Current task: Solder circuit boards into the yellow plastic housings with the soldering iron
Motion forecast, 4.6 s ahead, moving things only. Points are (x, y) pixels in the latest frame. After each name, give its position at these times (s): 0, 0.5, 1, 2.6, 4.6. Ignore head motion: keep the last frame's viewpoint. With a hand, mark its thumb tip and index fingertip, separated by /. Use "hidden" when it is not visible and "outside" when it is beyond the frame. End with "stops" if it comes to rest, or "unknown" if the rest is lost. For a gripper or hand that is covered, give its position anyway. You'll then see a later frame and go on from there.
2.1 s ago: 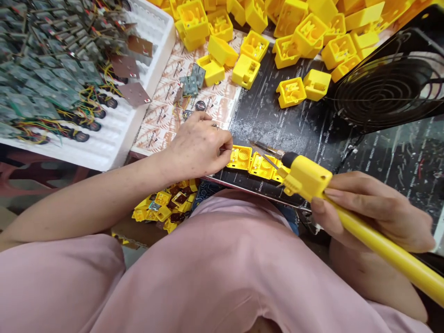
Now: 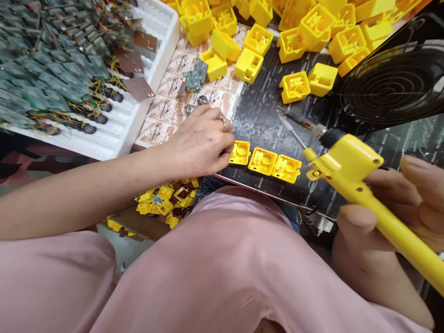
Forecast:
yellow soldering iron: (329, 194) (344, 180) (292, 156) (344, 206) (335, 198)
yellow plastic housing: (262, 161) (262, 161) (258, 160) (251, 153) (251, 153)
yellow plastic housing: (287, 168) (287, 168) (276, 169) (275, 164) (275, 164)
left hand: (228, 148)/(223, 154) (234, 161)/(246, 148) (173, 89)/(193, 97) (239, 144)/(235, 149) (235, 120)/(215, 126)

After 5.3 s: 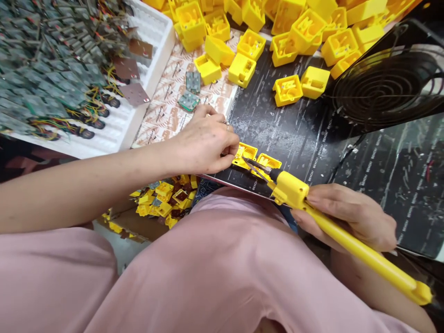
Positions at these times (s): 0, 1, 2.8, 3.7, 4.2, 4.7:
yellow soldering iron: (316, 213) (346, 198) (351, 192) (317, 200) (306, 202) (318, 199)
left hand: (230, 152)/(225, 158) (231, 151)/(225, 154) (225, 136)/(225, 141) (232, 140)/(229, 144) stops
right hand: (287, 207)/(297, 201) (315, 207)/(333, 167) (333, 206)/(389, 138) (289, 190)/(317, 166) (273, 191)/(291, 194) (287, 189)/(300, 195)

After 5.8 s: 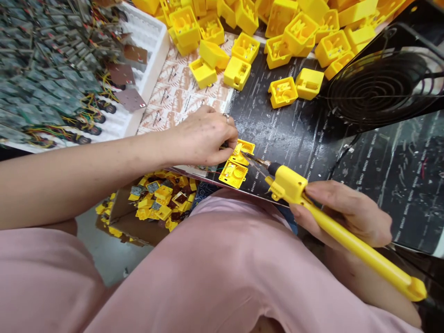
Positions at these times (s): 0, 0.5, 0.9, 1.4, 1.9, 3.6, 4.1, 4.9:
yellow soldering iron: (316, 211) (336, 202) (360, 193) (291, 78) (283, 91) hidden (331, 181) (326, 173)
yellow plastic housing: (283, 92) (283, 92) (283, 92) (274, 98) (257, 116) (247, 131) stops
left hand: (229, 146)/(224, 151) (230, 147)/(226, 152) (230, 147)/(226, 152) (195, 101)/(198, 109) (214, 132)/(215, 138) (225, 127)/(228, 132) (232, 130)/(231, 134) (237, 123)/(236, 127)

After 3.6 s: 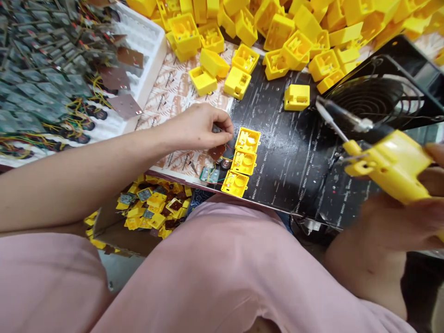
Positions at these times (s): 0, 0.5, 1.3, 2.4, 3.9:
yellow soldering iron: hidden (332, 192) (327, 185) (339, 187) (342, 197)
left hand: (227, 136)/(229, 140) (233, 139)/(231, 142) (238, 132)/(236, 135) (225, 147)/(223, 150) (237, 137)/(235, 140)

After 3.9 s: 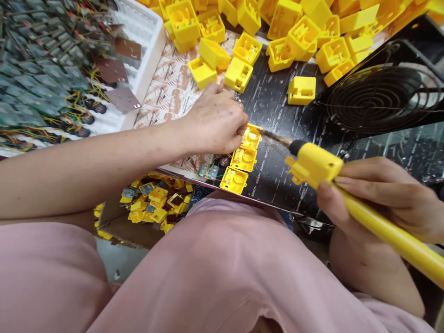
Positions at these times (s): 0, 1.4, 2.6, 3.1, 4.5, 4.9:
yellow soldering iron: (343, 196) (355, 212) (343, 199) (347, 201) (371, 188) (399, 193)
yellow plastic housing: hidden hidden hidden hidden (247, 113) (239, 150)
yellow plastic housing: hidden hidden hidden hidden (258, 78) (252, 127)
yellow plastic housing: hidden hidden hidden hidden (239, 54) (252, 98)
left hand: (236, 132)/(234, 136) (232, 133)/(233, 135) (236, 133)/(236, 136) (239, 129)/(238, 131) (243, 104)/(242, 90) (234, 151)/(240, 133)
right hand: (295, 182)/(317, 187) (321, 188)/(365, 175) (302, 180)/(336, 162) (316, 177)/(353, 164) (351, 174)/(383, 158) (341, 200)/(387, 162)

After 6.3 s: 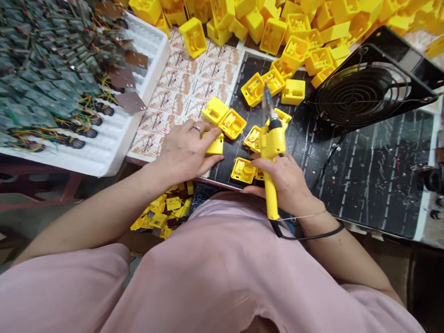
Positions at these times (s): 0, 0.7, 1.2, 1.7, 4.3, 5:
yellow soldering iron: (271, 159) (270, 156) (295, 162) (301, 160) hidden (302, 195)
yellow plastic housing: (259, 173) (262, 171) (272, 170) (273, 168) (265, 172) (265, 172)
yellow plastic housing: (214, 143) (222, 146) (214, 162) (227, 161) stops
left hand: (217, 152)/(214, 130) (222, 156)/(227, 132) (205, 168)/(209, 146) (171, 122)/(157, 107) (214, 152)/(214, 159) (215, 153)/(213, 157)
right hand: (245, 184)/(250, 163) (251, 175)/(249, 161) (268, 181)/(272, 165) (263, 175)/(272, 162) unknown

